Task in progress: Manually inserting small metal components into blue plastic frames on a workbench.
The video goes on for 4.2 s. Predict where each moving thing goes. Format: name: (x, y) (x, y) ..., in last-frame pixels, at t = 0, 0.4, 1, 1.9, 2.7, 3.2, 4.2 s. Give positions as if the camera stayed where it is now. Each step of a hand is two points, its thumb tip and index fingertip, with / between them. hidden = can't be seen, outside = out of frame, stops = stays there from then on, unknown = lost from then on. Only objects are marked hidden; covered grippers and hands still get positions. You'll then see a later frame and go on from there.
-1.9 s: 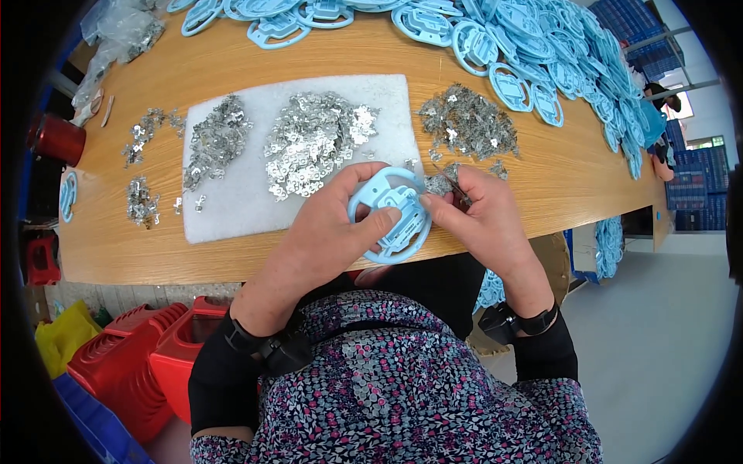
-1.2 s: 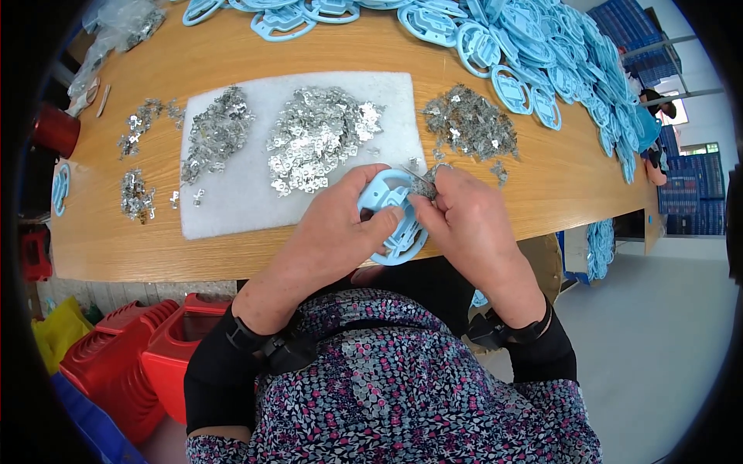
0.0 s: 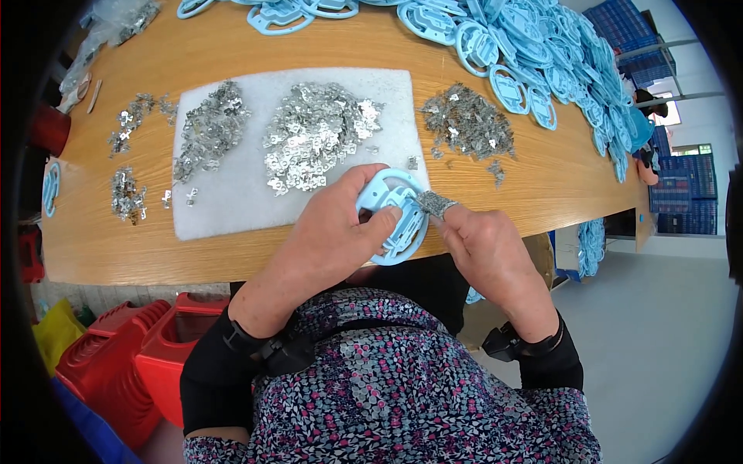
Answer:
light blue plastic steering-wheel frame: (392, 217) (396, 215) (399, 228) (386, 262) (384, 254) (391, 251) (389, 249)
small thin screwdriver: (441, 222) (437, 212) (449, 200) (439, 225) (466, 172) (454, 170) (461, 205)
small metal contact plate: hidden hidden hidden hidden hidden (434, 160) (416, 199)
left hand: (394, 211)/(386, 176) (397, 213)/(393, 177) (393, 217)/(398, 182) (400, 243)/(414, 265) (369, 229)/(386, 198) (385, 227)/(395, 206) (407, 205)/(406, 209)
right hand: (442, 228)/(452, 231) (458, 223)/(459, 220) (444, 198)/(435, 223) (414, 244)/(425, 245) (453, 168)/(467, 175) (440, 168)/(454, 174) (429, 208)/(444, 211)

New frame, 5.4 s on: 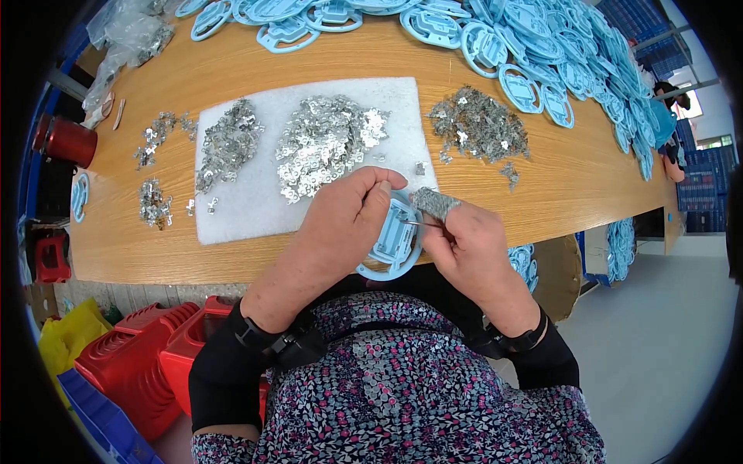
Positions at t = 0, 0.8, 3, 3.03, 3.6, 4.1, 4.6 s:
light blue plastic steering-wheel frame: (388, 235) (394, 233) (427, 240) (427, 242) (477, 256) hidden hidden
small thin screwdriver: (440, 227) (442, 200) (482, 216) (482, 218) (527, 238) (577, 283) (438, 150)
left hand: (385, 185)/(395, 187) (376, 183)/(393, 178) (442, 238)/(432, 189) (443, 241)/(432, 192) (441, 206)/(444, 195) (453, 215)/(446, 210) (441, 278)/(444, 253)
right hand: (427, 231)/(441, 234) (431, 202)/(418, 213) (466, 228)/(457, 232) (465, 231)/(456, 235) (518, 251)/(506, 252) (570, 277)/(569, 279) (442, 162)/(454, 166)

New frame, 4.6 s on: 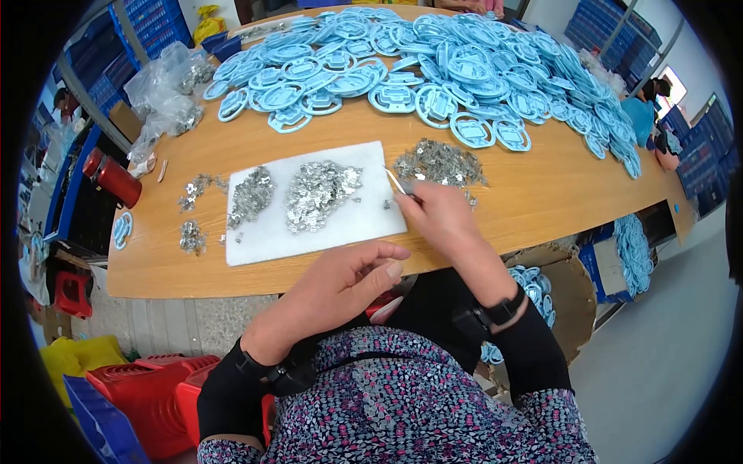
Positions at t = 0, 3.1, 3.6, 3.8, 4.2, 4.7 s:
small thin screwdriver: (405, 194) (363, 175) stops
right hand: (400, 198)/(414, 201) (612, 208)/(580, 174) (683, 189)/(639, 138) (682, 180)/(632, 122) (671, 216)/(546, 91) unknown

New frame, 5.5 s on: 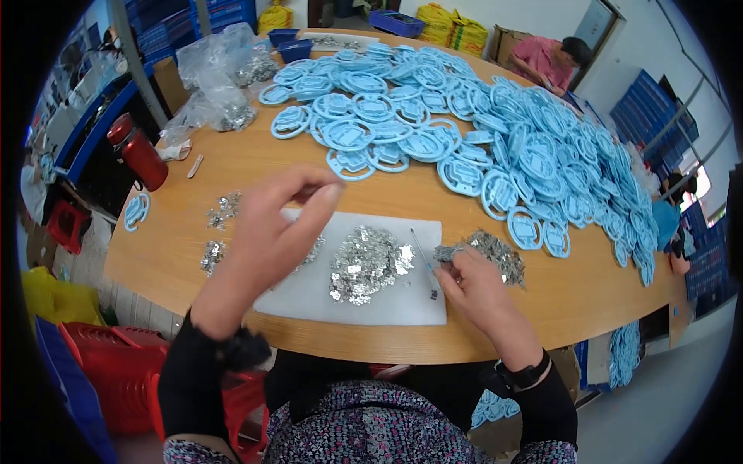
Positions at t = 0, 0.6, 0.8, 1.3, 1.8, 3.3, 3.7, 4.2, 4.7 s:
light blue plastic steering-wheel frame: (346, 133) (343, 131) (333, 123) (401, 232) (427, 260) (302, 342) (306, 350) stops
small thin screwdriver: (427, 262) (442, 264) (447, 264) (461, 266) (456, 283) (306, 271) (328, 264) (321, 272) (319, 275)
left hand: (323, 191)/(328, 185) (344, 150)/(353, 138) (330, 124)/(340, 117) (382, 212)/(389, 220) (394, 254)/(409, 242) (295, 317)/(310, 315) (310, 329)/(322, 326) (313, 330)/(324, 325) (308, 323)/(323, 324)
right hand: (439, 276)/(452, 270) (447, 265)/(452, 256) (454, 273)/(464, 270) (462, 257)/(456, 249) (457, 277)/(448, 281) (313, 271)/(317, 266) (332, 274)/(340, 266) (325, 277)/(330, 270) (326, 279)/(331, 269)

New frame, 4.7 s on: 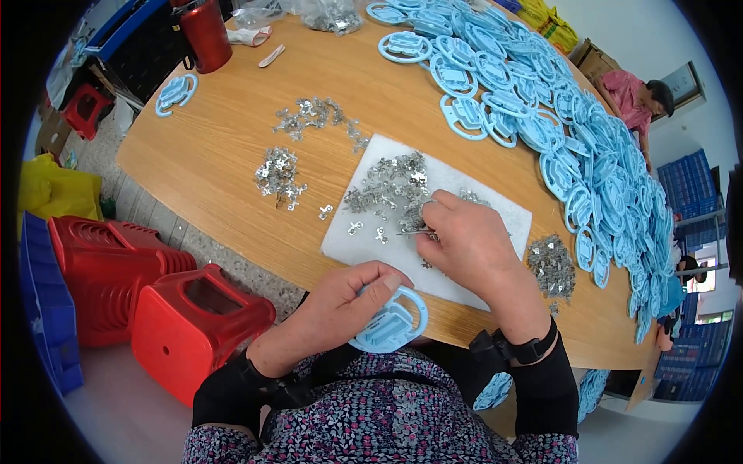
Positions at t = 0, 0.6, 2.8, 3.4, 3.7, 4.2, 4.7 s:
light blue plastic steering-wheel frame: (387, 318) (404, 307) (487, 320) (489, 315) (481, 312) stops
small thin screwdriver: (425, 232) (467, 256) (525, 300) (534, 304) (528, 315) (505, 319) (505, 315)
small metal contact plate: (416, 234) (436, 256) (500, 286) hidden hidden hidden hidden
left hand: (394, 284)/(404, 287) (423, 261)/(417, 260) (498, 281)/(506, 280) (495, 307)/(501, 281) (487, 308)/(489, 277) stops
right hand: (425, 237)/(434, 228) (452, 266)/(478, 265) (510, 304)/(508, 308) (521, 304)/(521, 307) (524, 318)/(522, 323) (507, 326)/(511, 333) (509, 325)/(513, 331)

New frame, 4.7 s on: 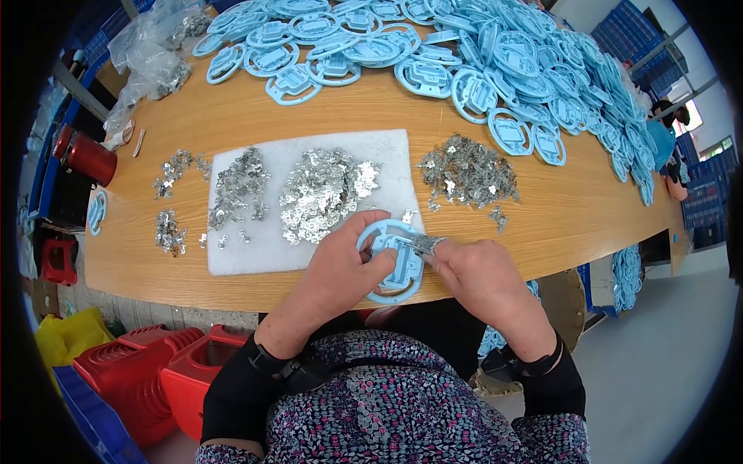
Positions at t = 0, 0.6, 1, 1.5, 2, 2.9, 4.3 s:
light blue plastic steering-wheel frame: (390, 261) (392, 262) (393, 262) (393, 262) (392, 261) (372, 240) (356, 219)
small thin screwdriver: (425, 252) (423, 249) (422, 249) (422, 245) (425, 247) (428, 247) (478, 207)
right hand: (434, 260)/(446, 265) (440, 261)/(447, 262) (441, 261)/(446, 261) (431, 253)/(442, 254) (436, 255)/(449, 256) (414, 250)/(426, 257) (457, 211)/(459, 227)

